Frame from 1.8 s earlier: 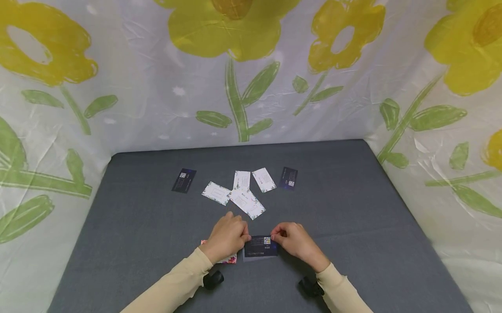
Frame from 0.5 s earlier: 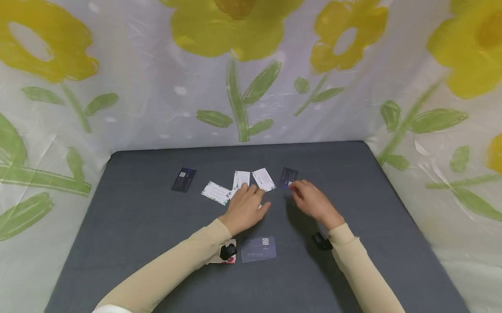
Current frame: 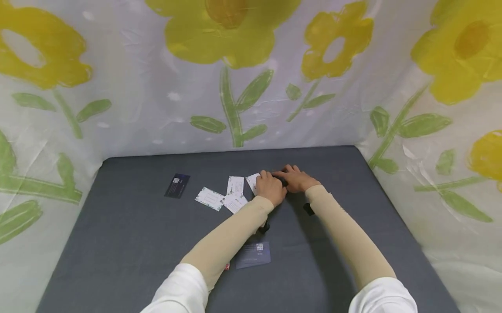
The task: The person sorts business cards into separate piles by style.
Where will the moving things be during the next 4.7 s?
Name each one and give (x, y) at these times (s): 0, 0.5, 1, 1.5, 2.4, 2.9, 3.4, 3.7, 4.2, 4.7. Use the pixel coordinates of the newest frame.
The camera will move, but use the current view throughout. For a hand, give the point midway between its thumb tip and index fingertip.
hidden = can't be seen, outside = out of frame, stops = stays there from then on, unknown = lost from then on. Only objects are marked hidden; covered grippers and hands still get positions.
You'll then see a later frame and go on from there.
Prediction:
dark navy business card with QR code: (280, 178) (283, 181) (284, 181) (285, 181) (283, 182) (259, 221) (254, 252) (252, 251) (251, 255) (250, 255)
left hand: (275, 188) (275, 187) (274, 186) (270, 184) (268, 180) (240, 224) (235, 245) stops
right hand: (275, 179) (278, 180) (280, 180) (280, 180) (287, 181) (267, 215) (260, 240) stops

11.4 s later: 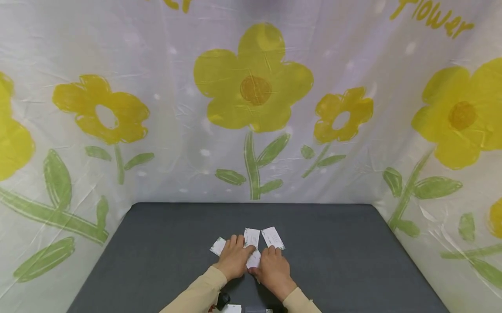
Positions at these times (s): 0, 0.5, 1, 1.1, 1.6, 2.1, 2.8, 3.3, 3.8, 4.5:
white business card with green leaf border: (253, 259) (253, 258) (252, 260) (252, 260) (252, 256) (279, 272) outside outside outside outside
left hand: (245, 257) (242, 251) (242, 252) (242, 252) (240, 248) (269, 265) (298, 307) (297, 304) (286, 263) (246, 258)
right hand: (253, 263) (256, 256) (256, 257) (255, 256) (256, 250) (285, 261) (316, 306) (313, 307) (304, 267) (261, 264)

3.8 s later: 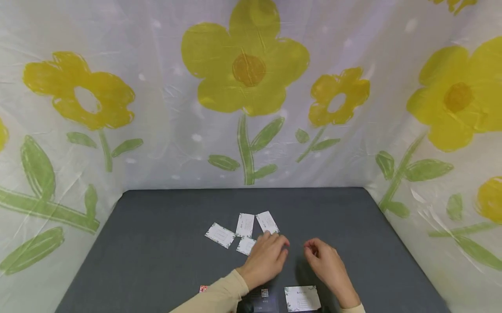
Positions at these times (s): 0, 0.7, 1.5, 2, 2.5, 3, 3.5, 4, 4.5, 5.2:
white business card with green leaf border: (247, 246) (254, 250) (254, 248) (255, 242) (274, 250) (304, 286) (305, 294) stops
left hand: (281, 248) (241, 243) (242, 246) (243, 237) (262, 245) (287, 279) (286, 284) (287, 282) (272, 256) (215, 226)
right hand: (298, 250) (256, 249) (255, 252) (262, 237) (283, 241) (308, 276) (307, 284) (307, 285) (285, 251) (226, 236)

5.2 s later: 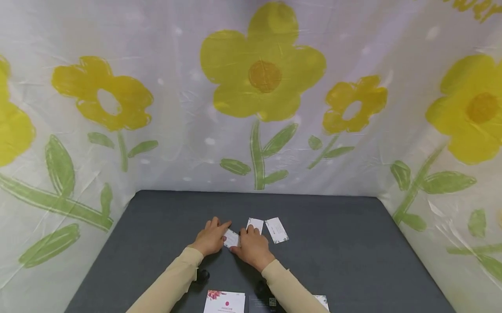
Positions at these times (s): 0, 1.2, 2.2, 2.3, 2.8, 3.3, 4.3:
white business card with green leaf border: (231, 238) (244, 235) (314, 301) (314, 304) stops
left hand: (224, 230) (231, 230) (293, 290) (294, 291) (295, 290) (295, 289) (251, 231)
right hand: (234, 240) (249, 233) (316, 288) (316, 291) (316, 295) (315, 295) (256, 226)

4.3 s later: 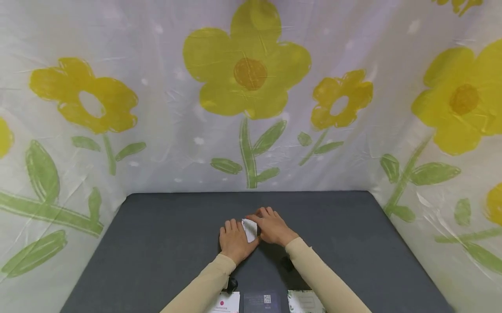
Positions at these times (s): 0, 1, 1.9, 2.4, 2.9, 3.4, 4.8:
white business card with green leaf border: (250, 230) (248, 228) (247, 227) (248, 225) (265, 212) (306, 263) (309, 304)
left hand: (245, 230) (240, 231) (238, 232) (236, 227) (252, 212) (286, 254) (291, 286)
right hand: (249, 225) (244, 225) (244, 226) (246, 222) (269, 207) (310, 251) (311, 289)

